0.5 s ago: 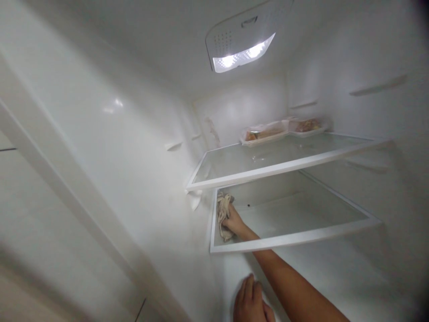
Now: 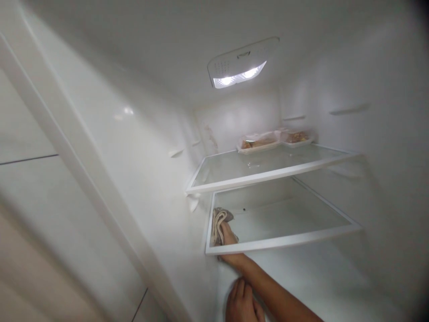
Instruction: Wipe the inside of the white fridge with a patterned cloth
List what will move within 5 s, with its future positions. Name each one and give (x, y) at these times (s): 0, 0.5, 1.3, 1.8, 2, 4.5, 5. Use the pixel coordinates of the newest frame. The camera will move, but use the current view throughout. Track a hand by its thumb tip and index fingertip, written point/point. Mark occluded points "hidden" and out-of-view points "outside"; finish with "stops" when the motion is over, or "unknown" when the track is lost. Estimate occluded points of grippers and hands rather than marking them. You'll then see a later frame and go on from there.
purple and cream patterned cloth: (219, 224) (251, 260) (261, 257) (233, 237) (220, 248) (220, 213) (223, 267)
left hand: (246, 302)/(251, 282) (246, 300)/(253, 293) (244, 299)/(252, 282) (247, 301)/(251, 282) (249, 305)/(253, 287) unknown
right hand: (217, 245)/(215, 221) (265, 260)/(265, 253) (267, 243)/(270, 241) (225, 242)/(225, 234) (215, 257)/(213, 246) (213, 215)/(211, 209) (227, 284)/(216, 279)

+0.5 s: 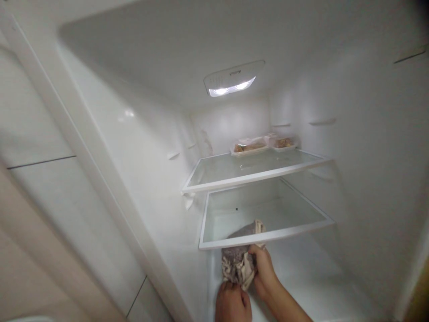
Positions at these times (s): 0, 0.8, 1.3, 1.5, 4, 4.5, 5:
purple and cream patterned cloth: (241, 255) (250, 252) (226, 235) (214, 245) (214, 213) (216, 262) (304, 258)
left hand: (236, 293)/(243, 287) (235, 292)/(243, 276) (237, 294)/(242, 277) (239, 298)/(244, 282) unknown
right hand: (254, 255)/(254, 249) (256, 239)/(259, 237) (218, 239)/(218, 232) (208, 254)/(207, 243) (207, 215)/(206, 209) (219, 277)/(209, 273) (319, 244)/(303, 234)

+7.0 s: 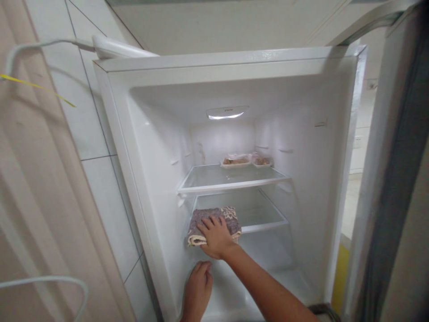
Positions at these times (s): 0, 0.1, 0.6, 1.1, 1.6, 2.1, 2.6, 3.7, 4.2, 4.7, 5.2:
purple and cream patterned cloth: (214, 224) (209, 228) (241, 226) (202, 235) (229, 226) (251, 206) (210, 204) (207, 205) (265, 223) (262, 206) (250, 196)
left hand: (205, 272)/(212, 265) (206, 264)/(210, 257) (212, 245)/(211, 235) (196, 228)/(193, 222) (240, 245)/(244, 221) (268, 216)/(262, 202) (220, 207)/(218, 198) (216, 207)/(213, 201) (282, 240)/(275, 222) (277, 213)/(270, 202) (261, 201)/(258, 192)
right hand: (199, 248)/(197, 226) (196, 254)/(192, 231) (232, 232)/(226, 221) (234, 271)/(222, 244) (264, 283)/(254, 266) (259, 277)/(254, 261) (264, 262)/(262, 250) stops

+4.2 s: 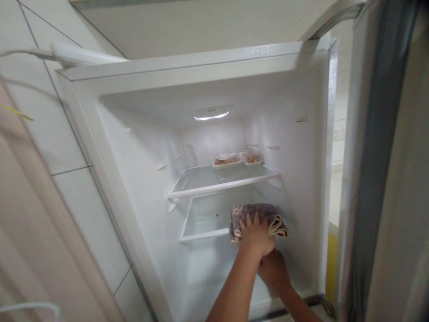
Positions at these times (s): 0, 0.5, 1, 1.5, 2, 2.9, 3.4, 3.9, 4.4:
purple and cream patterned cloth: (257, 221) (255, 204) (244, 194) (202, 209) (204, 227) (212, 225) (223, 235) (232, 243) (222, 236)
left hand: (274, 236)/(268, 218) (270, 209)/(263, 199) (255, 198)/(251, 190) (214, 214)/(212, 204) (211, 229)/(211, 232) (208, 221)/(211, 220) unknown

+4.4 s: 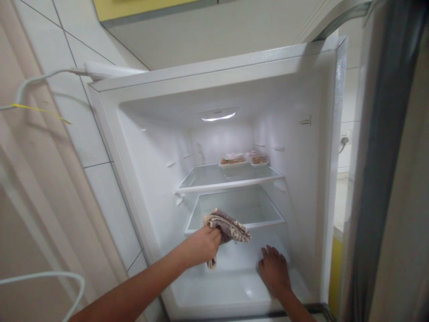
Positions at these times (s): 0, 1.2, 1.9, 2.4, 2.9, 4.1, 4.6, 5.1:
purple and cream patterned cloth: (225, 233) (190, 204) (190, 196) hidden hidden (194, 200) (196, 192) (196, 192)
left hand: (217, 245)/(215, 243) (188, 216)/(193, 205) (192, 207)/(195, 196) unknown
right hand: (266, 261)/(264, 250) (266, 260)/(264, 249) (267, 261)/(263, 250) (265, 262)/(263, 251) (267, 258)/(263, 247) (275, 233)/(273, 218) (277, 226)/(271, 219) (278, 224)/(272, 216)

